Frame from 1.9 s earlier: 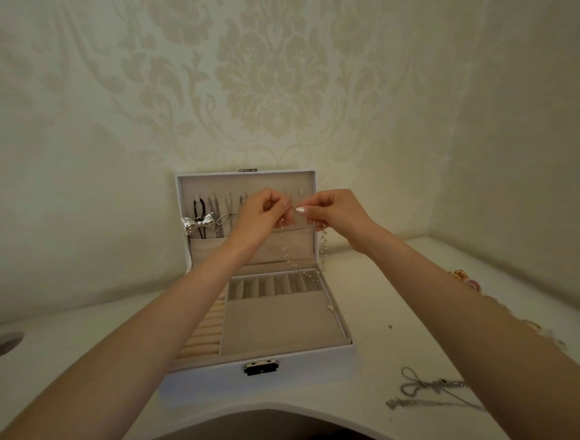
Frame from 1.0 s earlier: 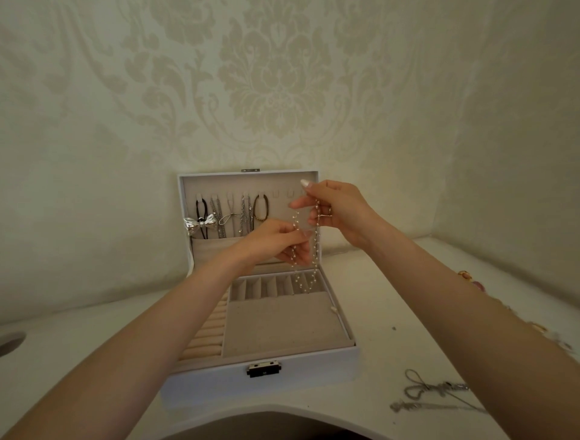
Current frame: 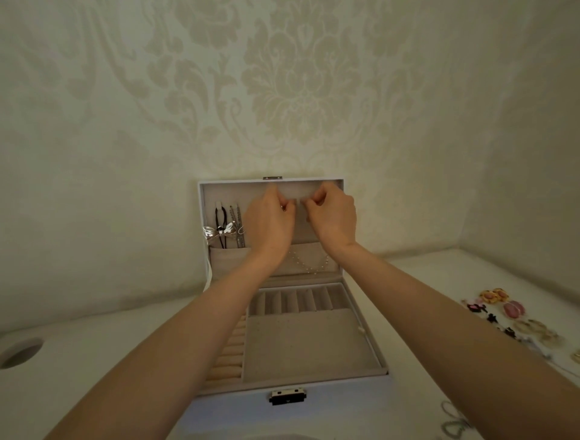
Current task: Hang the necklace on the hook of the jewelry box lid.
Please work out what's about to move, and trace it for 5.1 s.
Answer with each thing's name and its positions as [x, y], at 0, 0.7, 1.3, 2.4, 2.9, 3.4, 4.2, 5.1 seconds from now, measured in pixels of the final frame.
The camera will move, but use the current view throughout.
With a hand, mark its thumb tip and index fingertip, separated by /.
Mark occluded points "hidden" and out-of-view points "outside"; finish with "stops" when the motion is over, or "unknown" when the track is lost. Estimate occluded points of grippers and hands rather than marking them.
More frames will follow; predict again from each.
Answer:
gold pearl bead necklace: [306, 254] [301, 236] [309, 248] [299, 232] [301, 227] stops
silver snake chain necklace: [456, 423] [456, 423] [456, 423] [456, 423] [456, 423] [456, 423] outside [529, 432]
left hand: [289, 195]/[282, 201] [296, 254]/[289, 241] [298, 273]/[308, 237] [293, 262]/[289, 246] [299, 262]/[297, 242] [368, 296]/[367, 280] [408, 337]/[408, 334] [442, 399]/[419, 369]
right hand: [309, 198]/[313, 203] [290, 250]/[295, 259] [311, 274]/[316, 278] [322, 245]/[305, 242] [329, 258]/[313, 249] [371, 288]/[364, 282] [430, 396]/[439, 388] [421, 344]/[429, 344]

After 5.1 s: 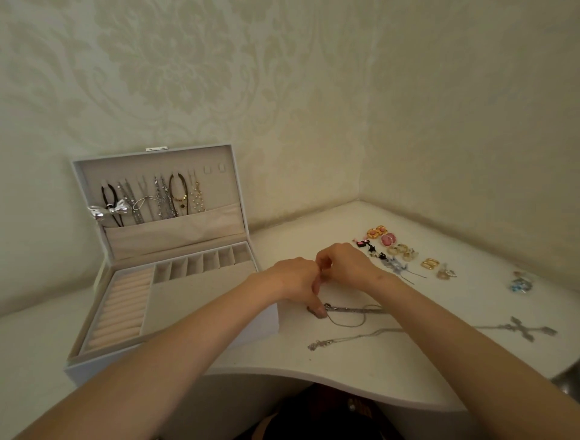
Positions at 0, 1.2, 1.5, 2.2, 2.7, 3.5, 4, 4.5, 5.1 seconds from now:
silver snake chain necklace: [355, 310] [338, 282] [317, 268] [283, 243] [241, 214] [203, 237] [205, 235] [227, 215] [232, 210]
left hand: [328, 315]/[313, 298] [298, 255]/[298, 252] [303, 274]/[306, 267] [289, 243]/[286, 244] [227, 216]/[230, 218] [197, 194]/[195, 200] [191, 198]/[193, 204] [187, 232]/[183, 233] [202, 223]/[203, 241]
right hand: [315, 279]/[319, 277] [330, 280]/[336, 277] [314, 252]/[315, 253] [282, 214]/[283, 218] [247, 184]/[246, 186] [203, 227]/[207, 225] [216, 211]/[220, 211] [219, 188]/[229, 204] [224, 170]/[221, 181]

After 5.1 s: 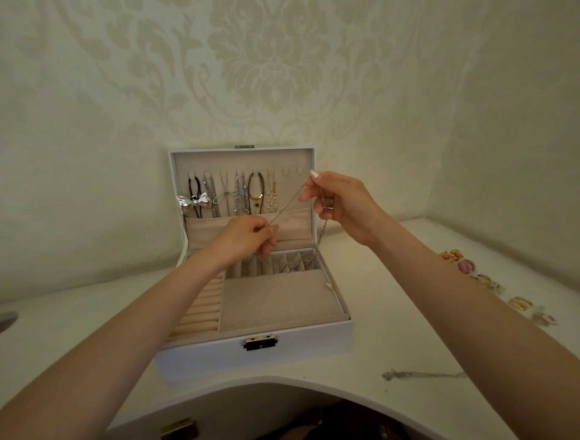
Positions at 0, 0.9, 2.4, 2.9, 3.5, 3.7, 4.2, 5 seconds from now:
silver snake chain necklace: [320, 218] [285, 241] [283, 246] [286, 244] [274, 251] [276, 252] [278, 244] [290, 225]
left hand: [276, 225]/[276, 243] [268, 198]/[274, 208] [280, 201]/[288, 225] [271, 197]/[276, 203] [272, 183]/[264, 200] [271, 184]/[265, 201] [280, 195]/[283, 208] [278, 171]/[272, 172]
right hand: [310, 174]/[305, 186] [289, 240]/[274, 227] [270, 198]/[269, 215] [272, 233]/[268, 244] [279, 233]/[282, 228] [282, 232]/[285, 229] [280, 214]/[272, 191] [292, 172]/[291, 176]

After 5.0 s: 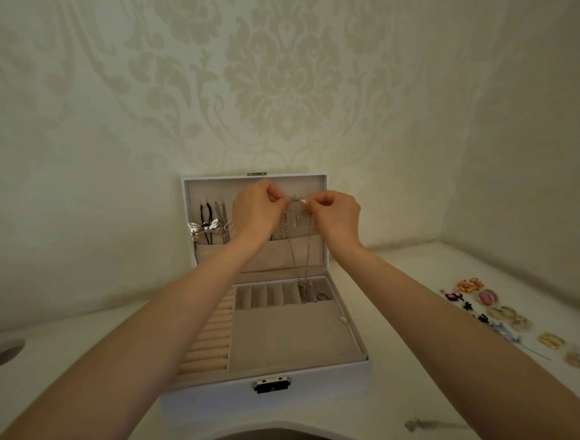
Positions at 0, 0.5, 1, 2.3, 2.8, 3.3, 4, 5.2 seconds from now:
silver snake chain necklace: [302, 252] [304, 247] [302, 253] [303, 250] [301, 248] [301, 255] [310, 227] [299, 222]
left hand: [290, 197]/[283, 199] [287, 189]/[284, 192] [290, 203]/[286, 203] [289, 232]/[288, 237] [298, 235]/[297, 240] [303, 237]/[305, 233] [289, 241]/[295, 232] [299, 255]/[295, 240]
right hand: [304, 199]/[303, 202] [309, 189]/[310, 199] [304, 204]/[304, 214] [316, 245]/[315, 248] [303, 242]/[304, 245] [297, 271]/[303, 278] [325, 221]/[322, 221] [298, 224]/[298, 221]

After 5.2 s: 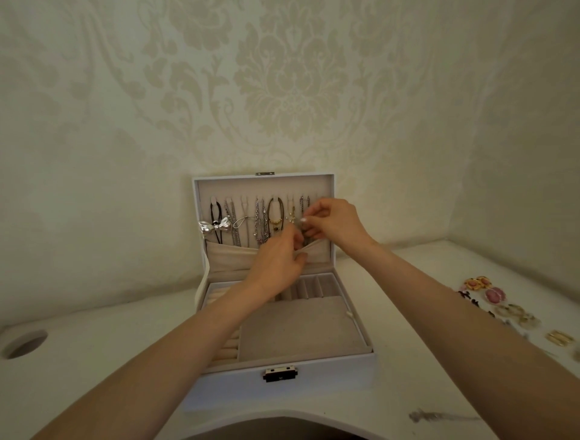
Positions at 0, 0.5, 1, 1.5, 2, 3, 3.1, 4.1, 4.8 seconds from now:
silver cross pendant necklace: [444, 416] [444, 416] [444, 416] [444, 416] outside [575, 401] [570, 392] [405, 261] [317, 259]
left hand: [305, 252]/[302, 237] [302, 246]/[302, 234] [353, 267]/[356, 265] [438, 343]/[428, 333] [530, 434]/[508, 398] [451, 300]/[467, 298] [432, 300]/[448, 293] [345, 217]/[364, 220] [305, 250]/[311, 245]
right hand: [305, 222]/[305, 219] [330, 227]/[310, 224] [366, 257]/[360, 256] [431, 318]/[430, 315] [507, 360]/[496, 355] [538, 392]/[537, 394] [541, 388]/[538, 391] [392, 239]/[389, 246] [311, 241]/[310, 242]

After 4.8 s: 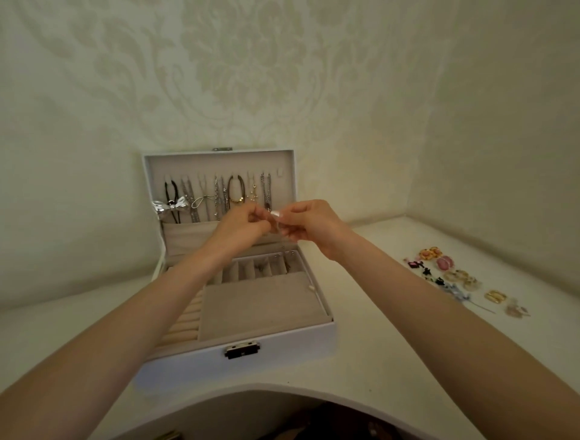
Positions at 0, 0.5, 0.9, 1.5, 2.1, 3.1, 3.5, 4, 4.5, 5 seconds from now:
silver cross pendant necklace: [278, 236] [283, 234] [281, 233] [275, 229] [277, 236] [278, 232] [281, 234] [269, 230] [263, 225] [262, 219]
left hand: [268, 228]/[274, 223] [287, 223]/[281, 219] [283, 214]/[282, 217] [275, 210]/[276, 209] [270, 204]/[274, 205] [273, 205]/[272, 208] [285, 213]/[291, 208] [277, 207]/[284, 208] [276, 205]/[279, 202] [272, 200]/[277, 195]
right hand: [273, 218]/[272, 220] [281, 210]/[278, 207] [287, 210]/[284, 200] [287, 204]/[285, 204] [279, 212]/[280, 213] [290, 202]/[285, 208] [279, 197]/[279, 201] [278, 195]/[274, 197] [276, 192]/[281, 196] [271, 207]/[272, 200]

